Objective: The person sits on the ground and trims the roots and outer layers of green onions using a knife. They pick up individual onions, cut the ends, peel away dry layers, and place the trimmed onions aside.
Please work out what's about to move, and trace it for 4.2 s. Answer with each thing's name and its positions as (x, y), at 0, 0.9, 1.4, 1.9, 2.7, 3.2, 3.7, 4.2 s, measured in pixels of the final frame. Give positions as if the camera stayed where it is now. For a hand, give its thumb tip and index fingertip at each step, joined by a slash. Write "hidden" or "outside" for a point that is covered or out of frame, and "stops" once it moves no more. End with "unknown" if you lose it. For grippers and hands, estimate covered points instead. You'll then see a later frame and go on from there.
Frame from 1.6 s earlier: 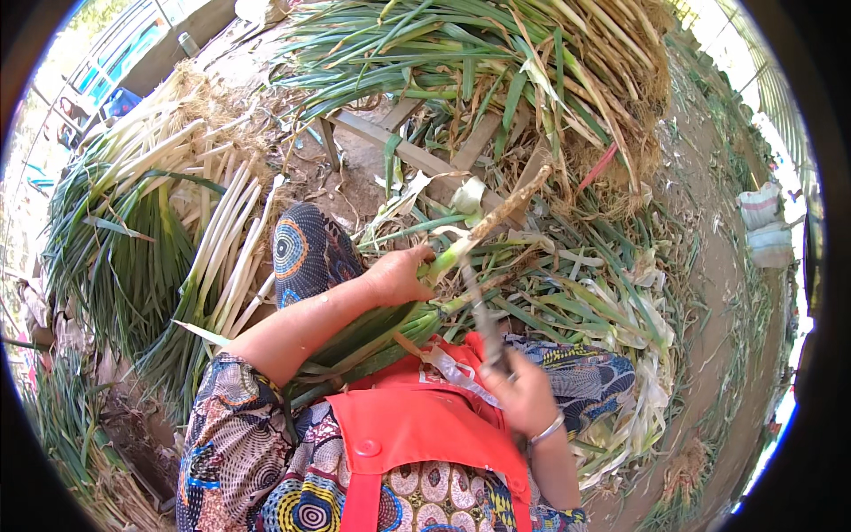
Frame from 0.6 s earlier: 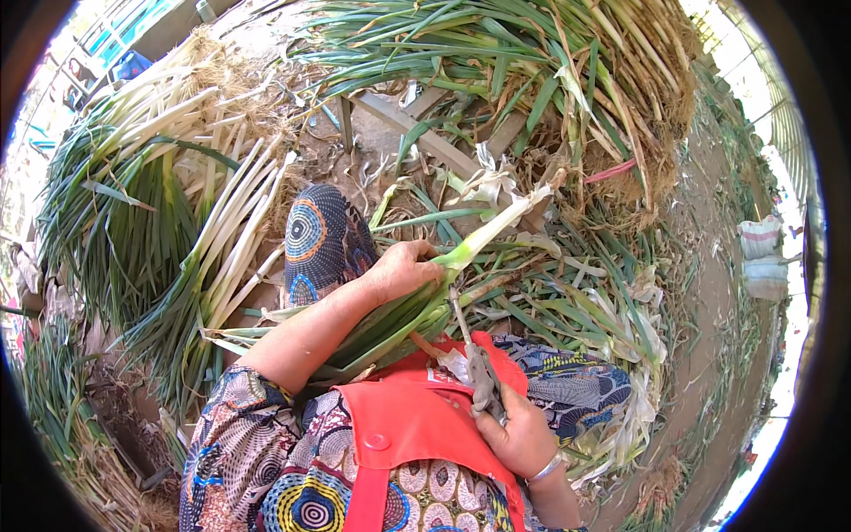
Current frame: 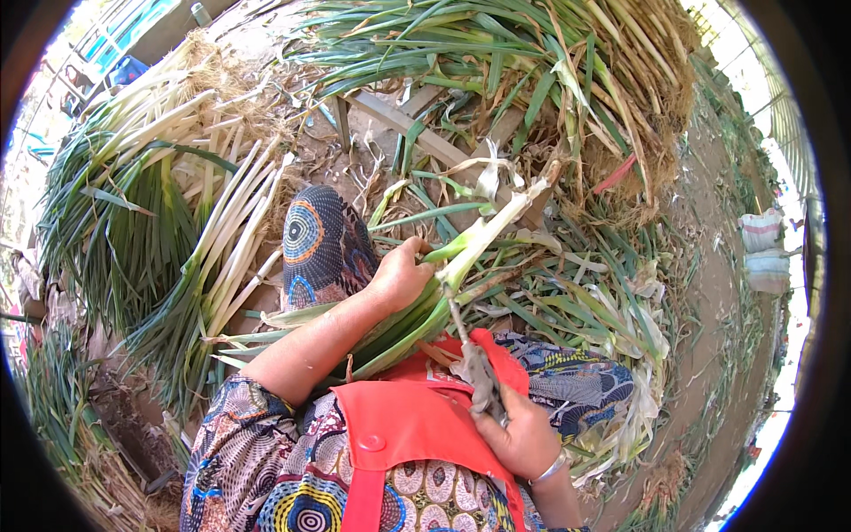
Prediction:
metal trimming tool with hose: (476, 366) (505, 341) (559, 260) (502, 346) (563, 250) (560, 259) (563, 279) (599, 276)
long green onion: (449, 269) (460, 275) (464, 275) (463, 283) (462, 278) (456, 273) (416, 252) (388, 215)
long green onion: (433, 315) (433, 315) (433, 315) (433, 315) (433, 315) (433, 315) (433, 315) (451, 310)
left hand: (431, 267)/(427, 251) (428, 283)/(431, 254) (448, 283)/(444, 272) (458, 301)/(444, 278) (461, 288)/(454, 282) (459, 284)/(459, 272) (430, 268)/(436, 232) (478, 291)/(476, 279)
right hand: (480, 411)/(496, 389) (500, 382)/(513, 374) (540, 285)/(551, 298) (500, 386)/(510, 373) (552, 271)/(561, 286) (550, 285)/(558, 298) (556, 306)/(564, 313) (588, 293)/(584, 307)

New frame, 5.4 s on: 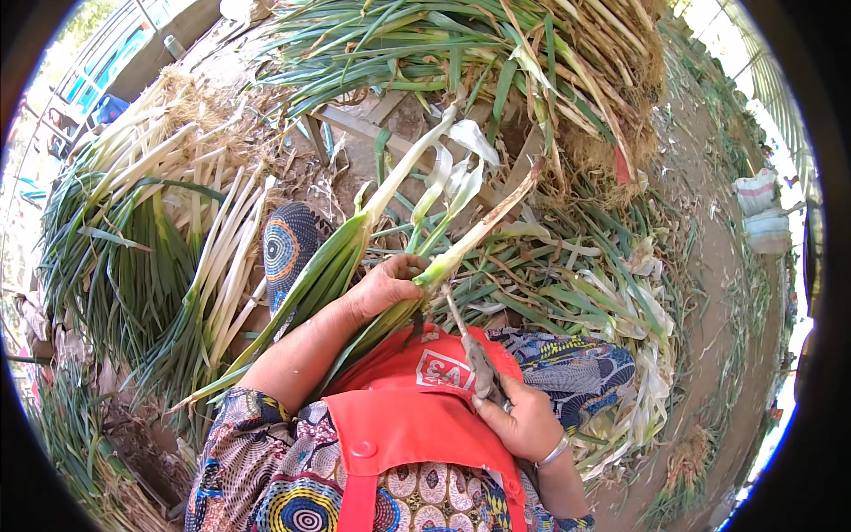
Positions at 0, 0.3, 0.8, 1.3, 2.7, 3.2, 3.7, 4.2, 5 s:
metal trimming tool with hose: (476, 356) (513, 292) (527, 258) (528, 257) (512, 215) (519, 230) (527, 247) stops
long green onion: (362, 223) (362, 223) (362, 223) (362, 223) (380, 195) (461, 276) (400, 264) (355, 299) (349, 313)
long green onion: (428, 279) (431, 277) (430, 279) (429, 279) (462, 303) (472, 285) (407, 274) (364, 312) (350, 330)
left hand: (420, 294)/(427, 267) (421, 295)/(430, 266) (420, 296)/(433, 267) (418, 294)/(431, 264) (408, 194)/(393, 186) (481, 296)/(458, 255) (408, 310)/(411, 258) (356, 357)/(388, 305) (341, 369)/(371, 322)
right hand: (481, 403)/(488, 382) (508, 327)/(519, 325) (519, 283)/(532, 289) (519, 284)/(540, 279) (536, 234)/(520, 237) (526, 232)/(507, 201) (567, 222)/(580, 191) (655, 257)/(647, 251) (622, 261)/(622, 251)

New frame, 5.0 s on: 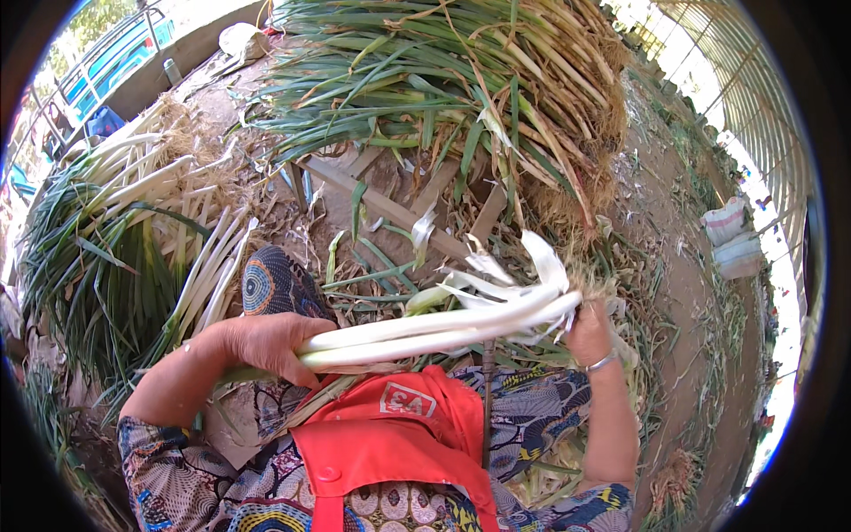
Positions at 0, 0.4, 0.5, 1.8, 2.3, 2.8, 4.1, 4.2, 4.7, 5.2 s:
long green onion: (326, 343) (326, 319) (331, 318) (313, 344) (134, 221) hidden hidden hidden hidden hidden
long green onion: (326, 359) (325, 334) (330, 333) (318, 358) (143, 240) hidden hidden hidden hidden hidden
handful of onion leaves and peels: hidden hidden hidden hidden hidden (446, 342) (592, 355) (621, 380) (608, 348) (608, 348)
left hand: (317, 393)/(344, 353) (305, 354)/(315, 323) (309, 349)/(322, 319) (300, 374)/(316, 343) (144, 236)/(138, 210) (387, 217)/(383, 206) (413, 216)/(411, 201) (418, 211)/(416, 196) (412, 208)/(414, 194) (407, 206)/(407, 192)
right hand: (574, 299)/(574, 290) (658, 325)/(670, 309) (630, 315)/(642, 291) (567, 296)/(566, 300) (548, 331)/(548, 327) (469, 363)/(474, 356) (603, 384)/(610, 369) (643, 412)/(655, 395) (503, 300)/(506, 278) (525, 328)/(529, 323)

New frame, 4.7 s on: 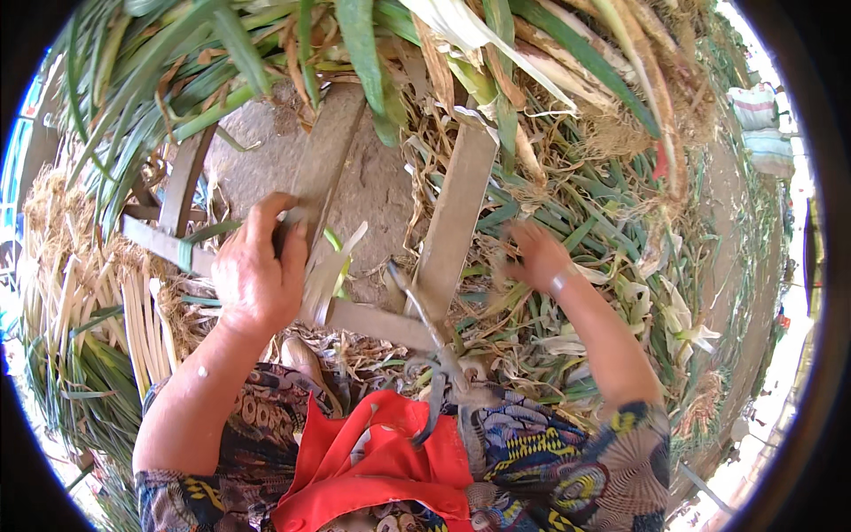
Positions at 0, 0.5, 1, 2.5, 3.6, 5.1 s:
metal trimming tool with hose: (447, 362) (447, 362) (447, 362) (706, 456) (391, 442) (360, 360)
slender green onion: hidden hidden hidden hidden outside (247, 528)
handful of dry onion scraps: (503, 266) (524, 253) (659, 332) hidden hidden hidden
left hand: (294, 231)/(286, 201) (285, 228)/(277, 198) (311, 211)/(296, 186) (568, 483)/(572, 470) (345, 424)/(310, 372) (328, 421)/(296, 382)
right hand: (514, 271)/(517, 231) (549, 285)/(554, 274) (665, 402)/(677, 395) (683, 479)/(697, 441) (403, 487)/(430, 469) (362, 412)/(401, 390)

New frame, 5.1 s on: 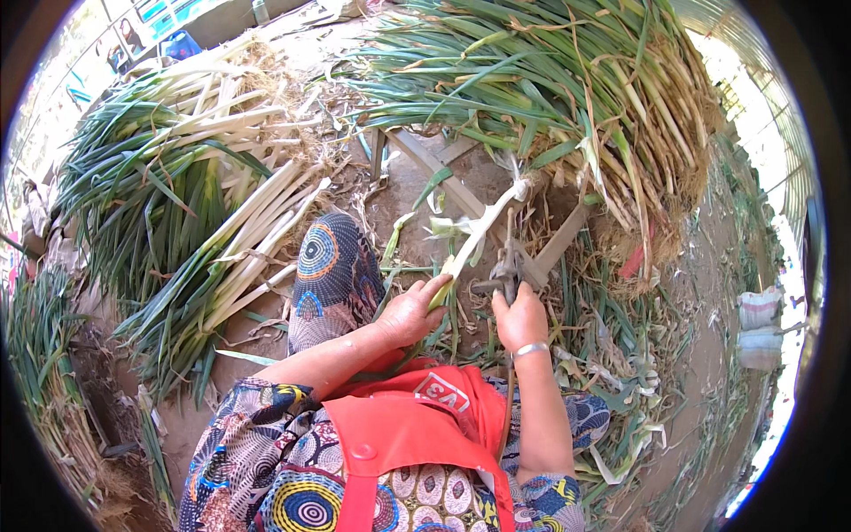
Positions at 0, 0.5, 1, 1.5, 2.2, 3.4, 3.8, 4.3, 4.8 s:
metal trimming tool with hose: (511, 263) (492, 286) (522, 283) (539, 303) stops
slender green onion: (444, 285) (437, 291) (415, 240) (402, 258) (175, 193) (235, 203) stops
clump of discarded onion leaves: hidden hidden hidden hidden (623, 399) (599, 444) (632, 394) stops
left hand: (442, 314)/(445, 275) (439, 307)/(431, 288) (423, 254)/(426, 242) (397, 284)/(410, 255) (148, 209)/(156, 187) (366, 244)/(368, 227) (473, 252)/(476, 236) (483, 253)/(487, 238) (504, 262)/(507, 249)
right hand: (494, 294)/(513, 296) (484, 318)/(506, 314) (504, 308)/(528, 305) (657, 247)/(663, 229) (652, 382)/(648, 388) (550, 456)/(559, 460) (599, 357)/(600, 366) (535, 318)/(540, 318) (557, 329)/(562, 330)

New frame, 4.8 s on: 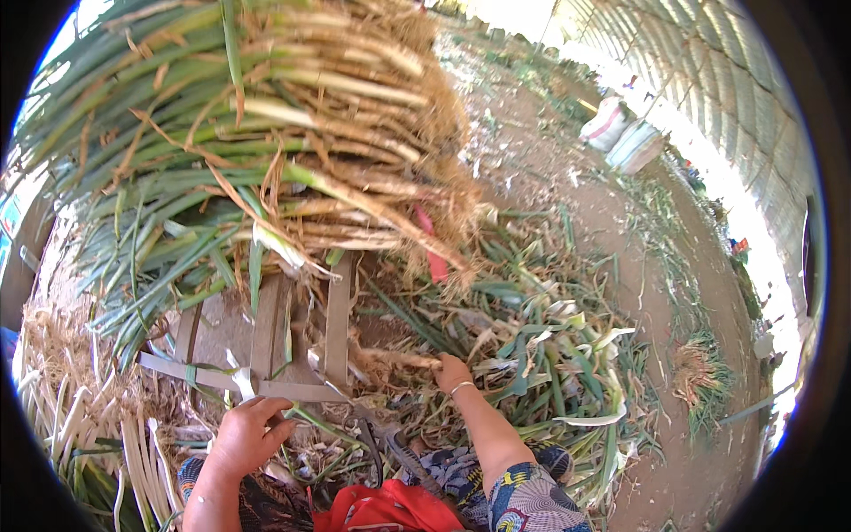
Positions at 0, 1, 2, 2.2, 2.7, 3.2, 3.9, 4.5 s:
metal trimming tool with hose: (379, 432) hidden (456, 389) (434, 409) (354, 525) outside (306, 435) outside
green onion with brown skin: (419, 360) (82, 416) (288, 469) (298, 468) (294, 461) (286, 462) (297, 446) (284, 461)
left hand: (292, 427)/(286, 409) (113, 430)/(107, 411) (290, 486)/(295, 472) (300, 484)/(302, 466) (308, 486)/(282, 454) (274, 463)/(288, 457) (286, 453)/(284, 450) (267, 459)/(263, 454)
right hand: (432, 368)/(439, 361) (357, 490)/(374, 474) (493, 418)/(458, 433) (459, 437)/(431, 443) outside/(387, 511) outside/(378, 514) (335, 464)/(344, 429) outside

